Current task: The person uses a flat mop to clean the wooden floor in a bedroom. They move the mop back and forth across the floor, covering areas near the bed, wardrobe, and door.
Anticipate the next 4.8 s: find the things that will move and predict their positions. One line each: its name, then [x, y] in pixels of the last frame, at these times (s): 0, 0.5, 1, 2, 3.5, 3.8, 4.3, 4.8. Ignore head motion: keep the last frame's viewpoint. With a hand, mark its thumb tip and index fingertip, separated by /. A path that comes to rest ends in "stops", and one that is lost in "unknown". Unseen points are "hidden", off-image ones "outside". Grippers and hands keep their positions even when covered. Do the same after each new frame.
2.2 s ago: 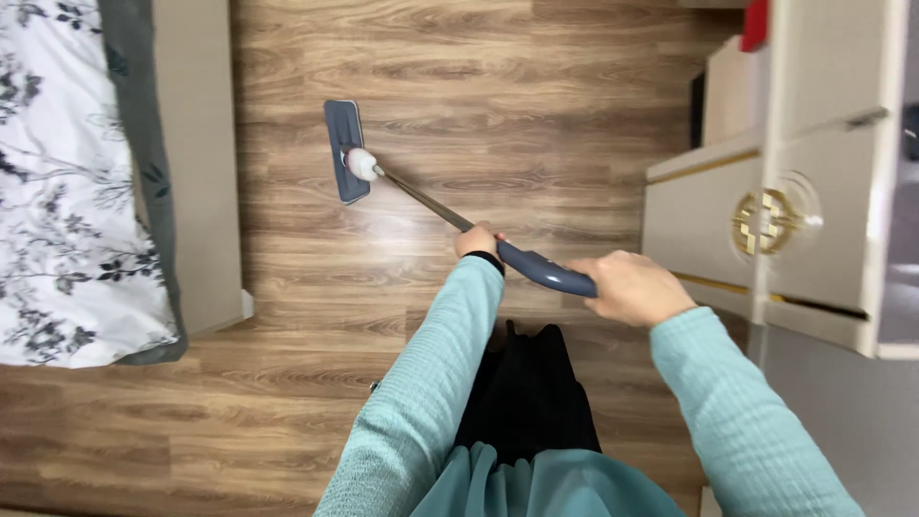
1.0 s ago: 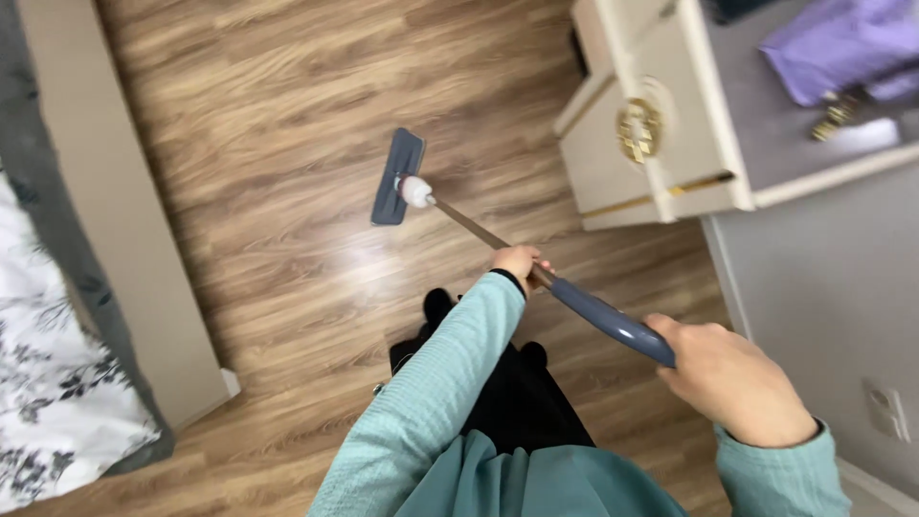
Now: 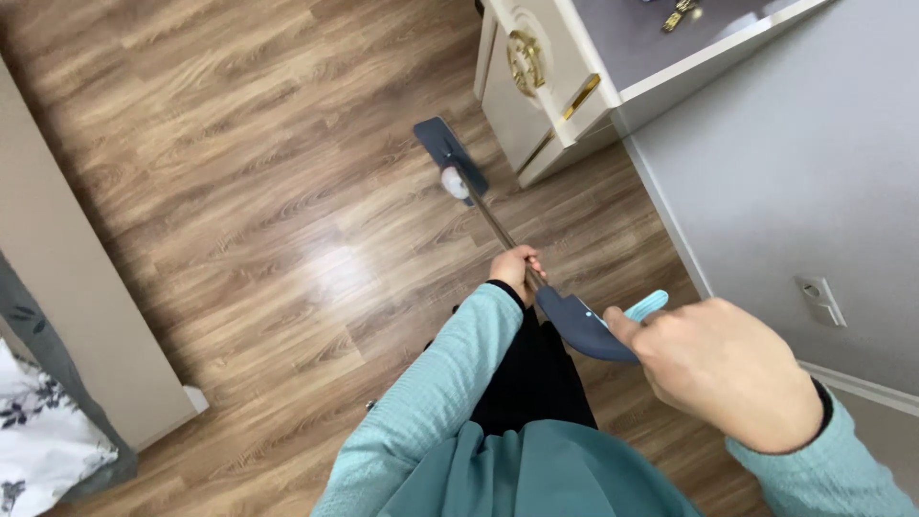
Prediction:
gray flat spray mop: [503, 236] [370, 317] [311, 375] [656, 343] [361, 484] [322, 501] [396, 489] [622, 425]
left hand: [535, 254]/[532, 260] [427, 315]/[423, 320] [373, 365]/[373, 367] [668, 348]/[660, 343] [423, 414]/[418, 412] [375, 442]/[373, 440] [448, 440]/[452, 437] [649, 389]/[645, 384]
right hand: [667, 352]/[618, 323] [520, 400]/[466, 385] [441, 453]/[415, 425] outside/[847, 474] [505, 515]/[474, 495] outside/[411, 507] outside outside

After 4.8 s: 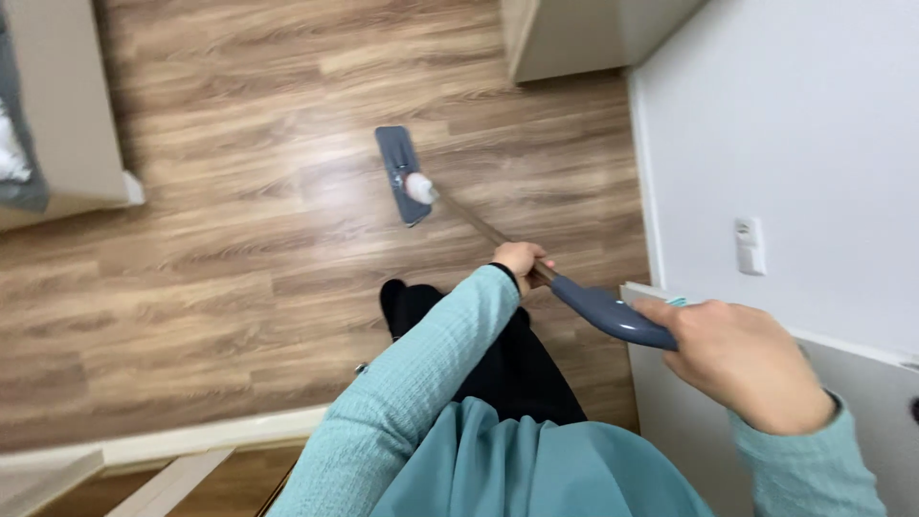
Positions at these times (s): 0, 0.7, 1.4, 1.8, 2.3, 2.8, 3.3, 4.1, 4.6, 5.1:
gray flat spray mop: [491, 234] [691, 225] [599, 205] [593, 210] [581, 215] [584, 216] [591, 228] [748, 209] [639, 273] [489, 343]
white door with metal handle: [873, 431] [873, 431] [873, 431] outside outside outside stops
left hand: [543, 251]/[540, 246] [672, 252]/[669, 256] [610, 243]/[605, 242] [599, 248]/[592, 248] [584, 254]/[579, 256] [562, 254]/[554, 254] [573, 275]/[569, 273] [715, 227]/[706, 230] [632, 285]/[624, 287] [503, 335]/[503, 341]
right hand: [687, 342]/[637, 307] [801, 364]/[771, 337] outside [912, 445]/outside [747, 476]/[854, 516] [595, 379]/[606, 365] [557, 400]/[594, 381] [895, 334]/[882, 320] [812, 410]/[789, 394] [625, 458]/[612, 442]

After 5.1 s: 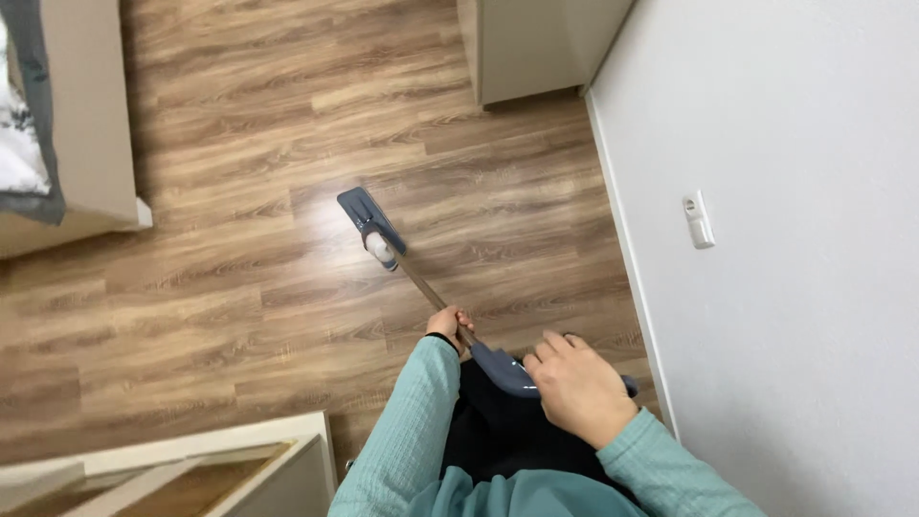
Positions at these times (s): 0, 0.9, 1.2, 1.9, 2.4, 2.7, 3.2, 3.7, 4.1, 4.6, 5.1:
gray flat spray mop: [432, 297] [506, 279] [488, 247] [262, 236] [195, 276] [251, 281] [414, 242] [433, 223] [300, 224] [180, 240] [151, 290]
left hand: [460, 309]/[458, 312] [541, 277]/[541, 283] [545, 239]/[544, 244] [322, 229]/[323, 234] [254, 276]/[253, 279] [311, 285]/[316, 282] [460, 239]/[464, 239] [491, 216]/[489, 216] [364, 212]/[362, 214] [240, 228]/[242, 231] [216, 281]/[214, 284]
right hand: [547, 377]/[536, 365] [681, 348]/[682, 334] [692, 272]/[676, 244] [355, 191]/[336, 191] [261, 255]/[249, 252] [331, 279]/[322, 276] [581, 274]/[571, 258] [631, 211]/[606, 189] [416, 196]/[402, 182] [251, 232]/[254, 216] [208, 306]/[219, 292]

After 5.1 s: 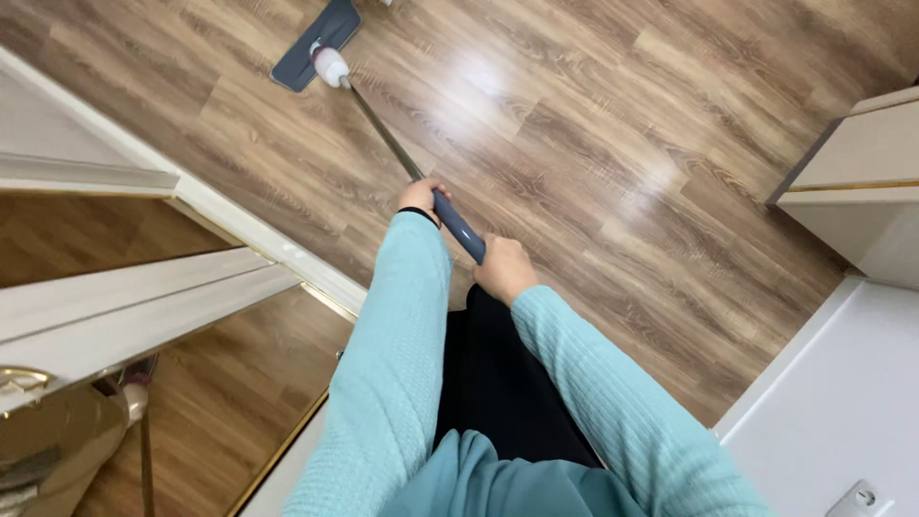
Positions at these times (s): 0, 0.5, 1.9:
gray flat spray mop: [406, 162] [484, 281] [388, 282]
left hand: [443, 181]/[439, 182] [525, 293]/[530, 291] [427, 282]/[425, 288]
right hand: [475, 265]/[483, 247] [650, 456]/[644, 430] [482, 381]/[480, 369]

